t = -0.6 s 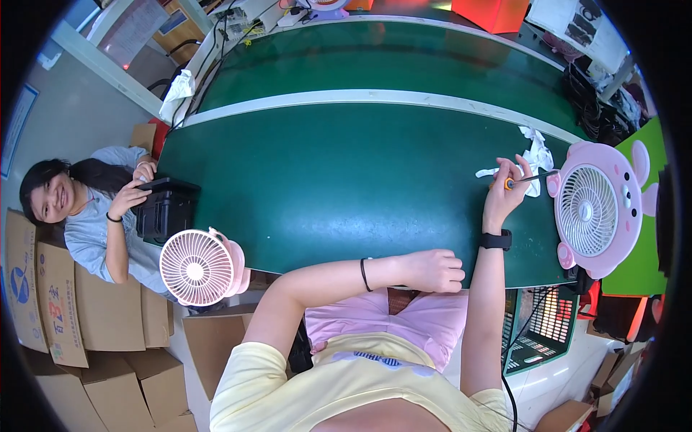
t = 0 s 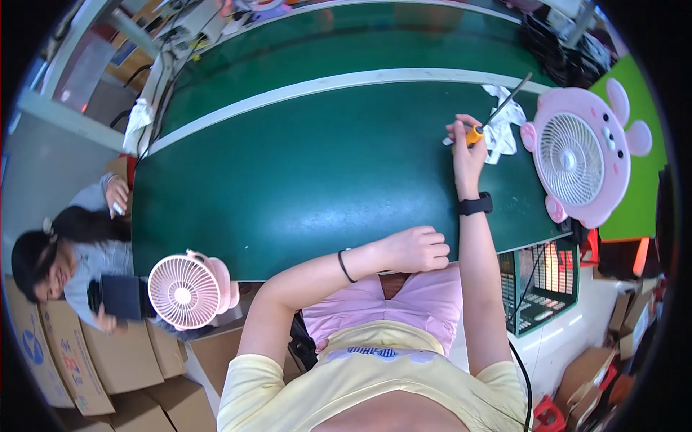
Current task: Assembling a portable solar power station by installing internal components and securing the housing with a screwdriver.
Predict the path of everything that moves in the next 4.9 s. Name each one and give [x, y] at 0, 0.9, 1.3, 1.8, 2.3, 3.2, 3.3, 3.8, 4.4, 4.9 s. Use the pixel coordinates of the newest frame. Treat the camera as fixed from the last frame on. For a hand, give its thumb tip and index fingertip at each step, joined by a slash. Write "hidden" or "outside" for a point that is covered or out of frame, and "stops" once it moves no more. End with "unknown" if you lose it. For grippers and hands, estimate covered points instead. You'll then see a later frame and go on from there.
orange-handled screwdriver: [478, 132] [482, 133] [488, 133] [483, 134] [468, 134] [481, 132] [480, 133] [484, 132] [494, 133] [492, 133]
right hand: [458, 121]/[456, 117] [466, 123]/[463, 119] [471, 121]/[468, 118] [467, 122]/[465, 120] [453, 139]/[462, 138] [464, 129]/[470, 137] [462, 129]/[468, 136] [465, 127]/[473, 139] [470, 127]/[479, 137] [472, 127]/[478, 136]

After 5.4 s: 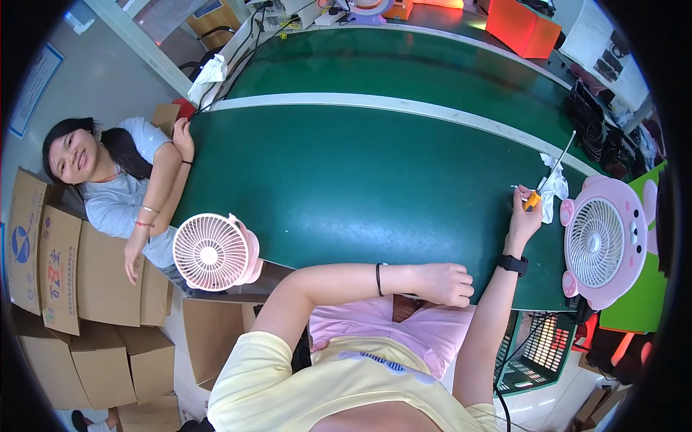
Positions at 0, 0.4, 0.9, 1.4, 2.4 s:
right hand: [518, 188]/[522, 196] [518, 187]/[522, 194] [521, 186]/[521, 188] [526, 186]/[526, 185] [519, 182]/[519, 180]

